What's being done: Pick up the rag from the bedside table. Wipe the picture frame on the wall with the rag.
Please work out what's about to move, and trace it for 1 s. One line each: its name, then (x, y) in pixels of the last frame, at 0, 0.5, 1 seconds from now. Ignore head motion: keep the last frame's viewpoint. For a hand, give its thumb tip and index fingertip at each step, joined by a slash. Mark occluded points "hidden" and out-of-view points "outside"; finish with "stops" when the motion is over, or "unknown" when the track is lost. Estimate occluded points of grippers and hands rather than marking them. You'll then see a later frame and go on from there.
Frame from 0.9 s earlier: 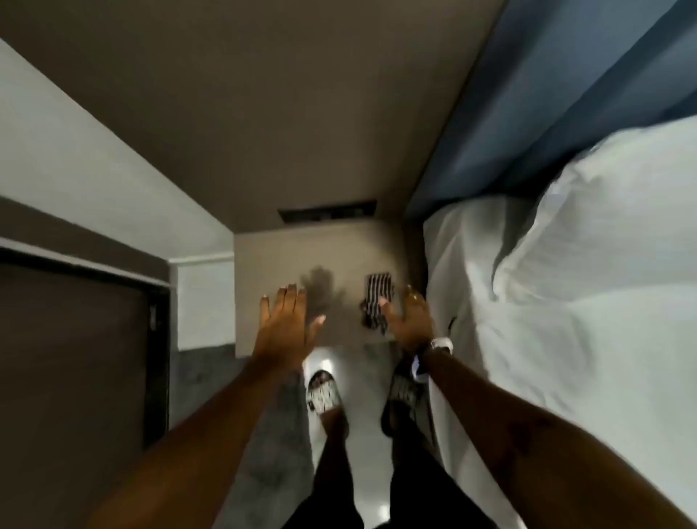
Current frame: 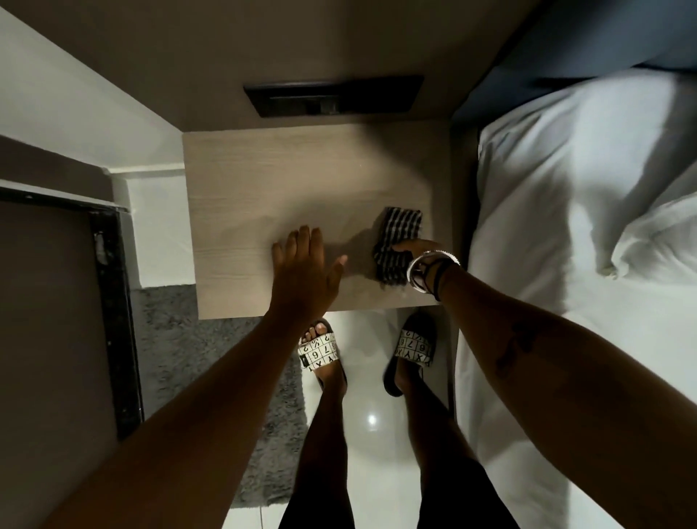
black and white checkered rag: (397, 244) (562, 110) hidden
left hand: (340, 257)/(312, 232) (420, 63)/outside unknown
right hand: (391, 249)/(397, 248) (561, 125)/(550, 92) unknown

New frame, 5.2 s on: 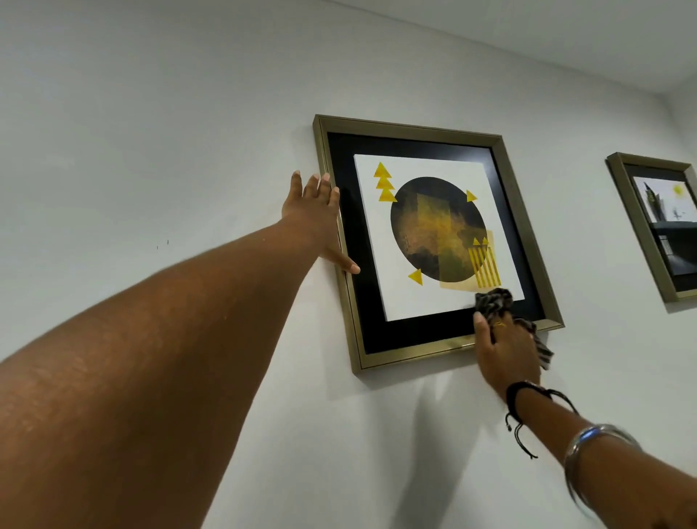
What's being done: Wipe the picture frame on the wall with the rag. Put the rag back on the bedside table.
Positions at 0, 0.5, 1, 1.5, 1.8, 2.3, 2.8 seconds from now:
black and white checkered rag: (503, 313) (448, 329) (366, 326) outside hidden hidden hidden
left hand: (360, 266)/(334, 182) (366, 258)/(333, 182) (351, 278)/(322, 222) (125, 524)/outside outside unknown
right hand: (480, 313)/(488, 326) (412, 338)/(426, 349) (363, 365)/(365, 333) outside outside unknown

